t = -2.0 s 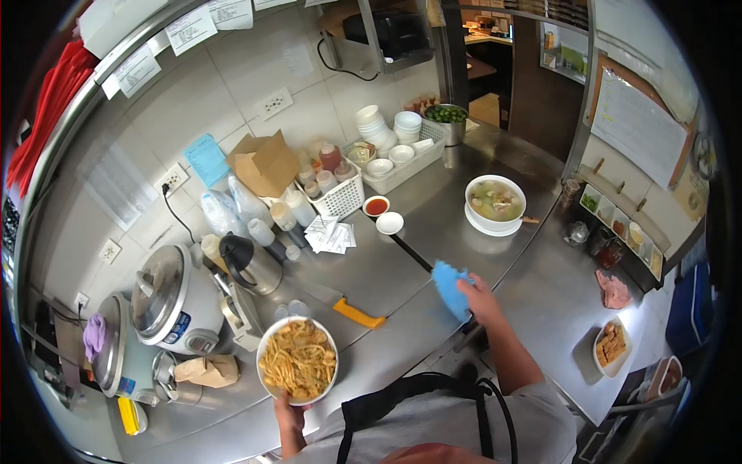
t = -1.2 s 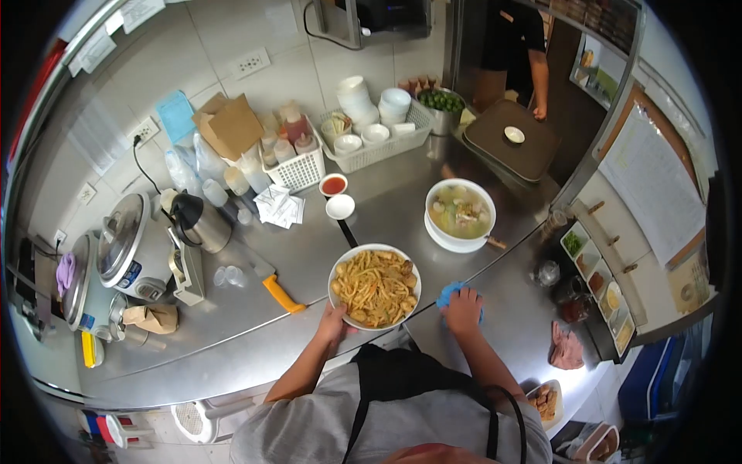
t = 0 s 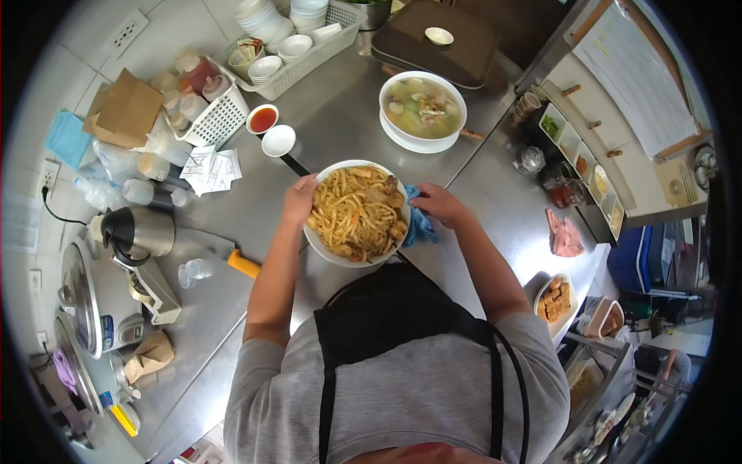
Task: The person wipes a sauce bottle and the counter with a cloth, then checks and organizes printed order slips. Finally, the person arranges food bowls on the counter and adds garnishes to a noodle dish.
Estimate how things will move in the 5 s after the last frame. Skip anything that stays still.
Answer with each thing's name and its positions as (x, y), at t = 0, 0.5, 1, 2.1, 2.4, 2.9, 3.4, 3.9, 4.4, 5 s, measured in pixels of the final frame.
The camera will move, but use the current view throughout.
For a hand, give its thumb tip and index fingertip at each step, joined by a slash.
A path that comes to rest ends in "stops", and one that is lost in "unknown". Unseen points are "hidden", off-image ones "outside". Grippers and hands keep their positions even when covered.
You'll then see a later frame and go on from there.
white bowl of stir-fried noodles: (356, 213) (364, 208) (375, 204) (402, 214) stops
blue cleaning cloth: (419, 218) (423, 238) (424, 238) (476, 224) (468, 236) (500, 243) stops
small metal tongs: hidden hidden hidden hidden hidden hidden (643, 221) (459, 178) (446, 208) (401, 176)
left hand: (314, 179)/(321, 177) (316, 179)/(325, 175) (321, 198)/(327, 191) (352, 193)/(359, 185) (351, 190)/(357, 182) (356, 200)/(357, 186) stops
right hand: (411, 201)/(409, 198) (422, 218)/(420, 208) (430, 223)/(428, 212) (478, 208)/(467, 199) (476, 217)/(463, 210) (604, 201)/(605, 198) (635, 231)/(636, 230) (481, 191)/(482, 177) (471, 218)/(467, 208) (429, 184)/(431, 179)

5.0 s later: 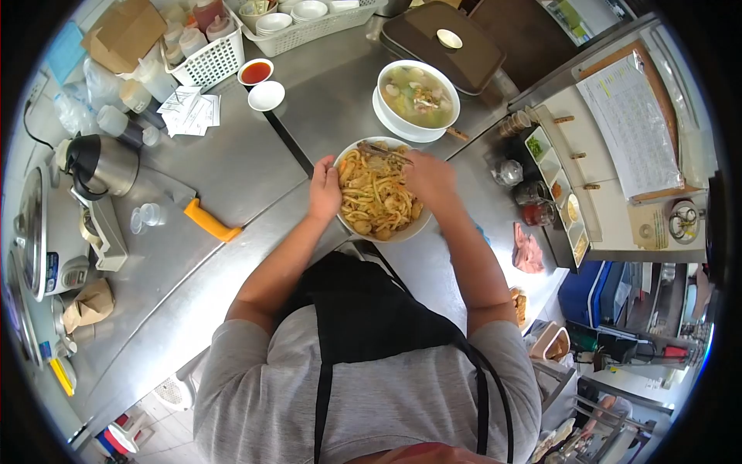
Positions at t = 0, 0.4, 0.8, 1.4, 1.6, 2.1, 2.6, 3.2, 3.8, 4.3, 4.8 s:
white bowl of stir-fried noodles: (381, 189) (383, 189) (382, 189) (382, 189) (383, 190) (383, 189) (381, 190) (403, 210) (411, 220) stops
blue cleaning cloth: (479, 234) (479, 234) (479, 234) (479, 234) (479, 234) (479, 234) (479, 234) (473, 231) (438, 174) (441, 153) (449, 172)
small metal tongs: (386, 153) (425, 170) (403, 149) (436, 207) (431, 215) (417, 239) (584, 246) hidden hidden hidden hidden
left hand: (331, 168)/(332, 158) (332, 168)/(333, 158) (332, 169)/(333, 159) (332, 168)/(334, 158) (332, 168)/(334, 158) (332, 169)/(333, 159) (333, 169)/(337, 160) (367, 169)/(373, 166) (386, 170)/(390, 169) stops
right hand: (412, 167)/(415, 163) (445, 186)/(447, 177) (428, 169)/(427, 164) (457, 222)/(460, 215) (447, 242)/(451, 235) (446, 252)/(447, 246) (583, 256)/(584, 257) (481, 204)/(482, 204) (432, 157)/(431, 155) (419, 167)/(417, 165) (451, 176)/(454, 175)

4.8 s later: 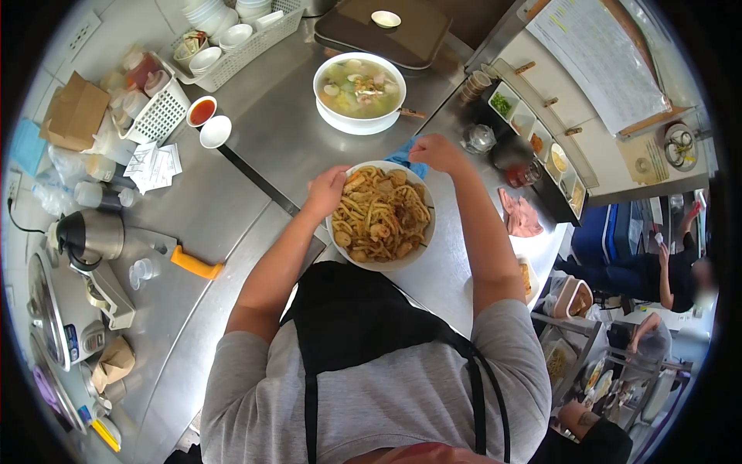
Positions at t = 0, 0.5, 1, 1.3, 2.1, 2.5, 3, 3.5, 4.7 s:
white bowl of stir-fried noodles: (380, 216) (382, 213) (381, 211) (379, 211) (369, 200) (367, 192) stops
blue cleaning cloth: (407, 157) (415, 167) (433, 185) (416, 173) (426, 195) (441, 213) stops
left hand: (342, 174)/(347, 170) (333, 182)/(337, 176) (375, 155)/(376, 159) (370, 158)/(369, 163) (330, 159)/(335, 165) (315, 175)/(321, 173) (311, 176)/(315, 172) stops
right hand: (410, 161)/(414, 158) (431, 179)/(432, 176) (423, 160)/(427, 160) (420, 178)/(424, 176) (424, 202)/(423, 199) (461, 192)/(460, 193) (495, 104)/(500, 104) (504, 96)/(503, 95) (511, 112)/(510, 110)

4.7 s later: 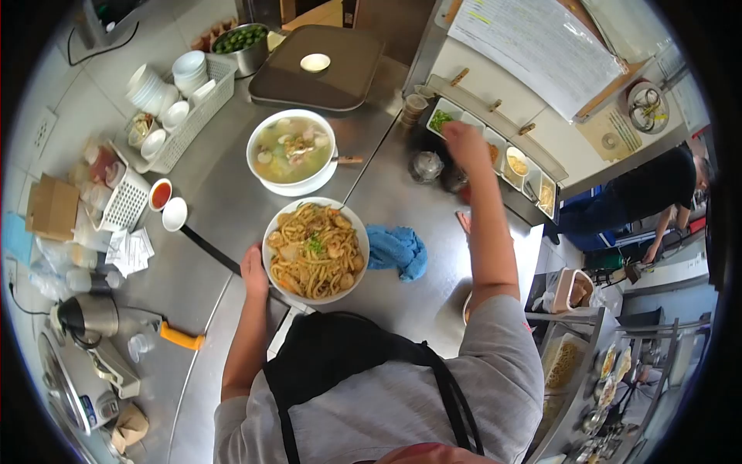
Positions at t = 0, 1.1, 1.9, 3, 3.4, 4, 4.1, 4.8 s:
white bowl of stir-fried noodles: (315, 251) (314, 252) (314, 248) (311, 254) (306, 253) (306, 226) (308, 216) (322, 191)
white soup bowl with saucer: (291, 150) (291, 150) (291, 150) (291, 150) (286, 145) (258, 139) stops
left hand: (255, 247)/(266, 243) (258, 246)/(267, 244) (251, 253)/(256, 247) (266, 283)/(268, 273) (271, 270)/(275, 262) (269, 249)/(276, 242) (271, 239)/(277, 233) (282, 214)/(288, 211)
right hand: (443, 136)/(443, 132) (457, 130)/(461, 132) (337, 210)/(332, 205) (371, 211)/(370, 208) (329, 166)/(325, 160) (299, 160)/(296, 156) (300, 155)/(297, 153) (453, 70)/(456, 70)

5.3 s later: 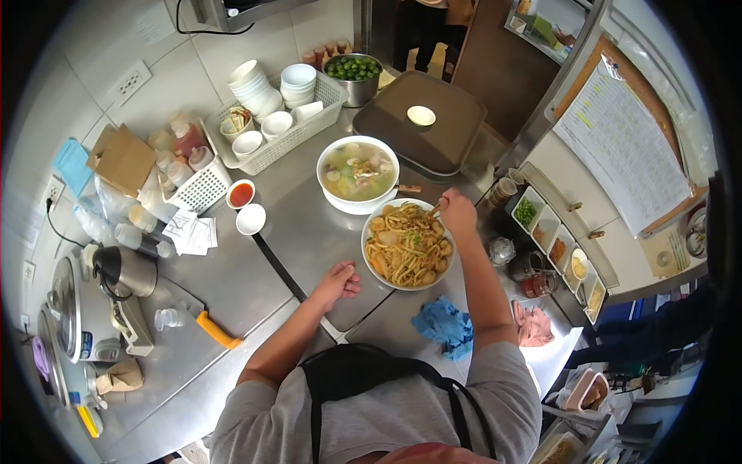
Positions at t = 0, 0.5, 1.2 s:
blue cleaning cloth: (443, 326) (443, 326) (333, 332)
left hand: (350, 266)/(355, 264) (271, 284)/(274, 276) (231, 336)/(204, 335)
right hand: (442, 200)/(448, 198) (457, 284)/(464, 277) (349, 303)/(343, 292)

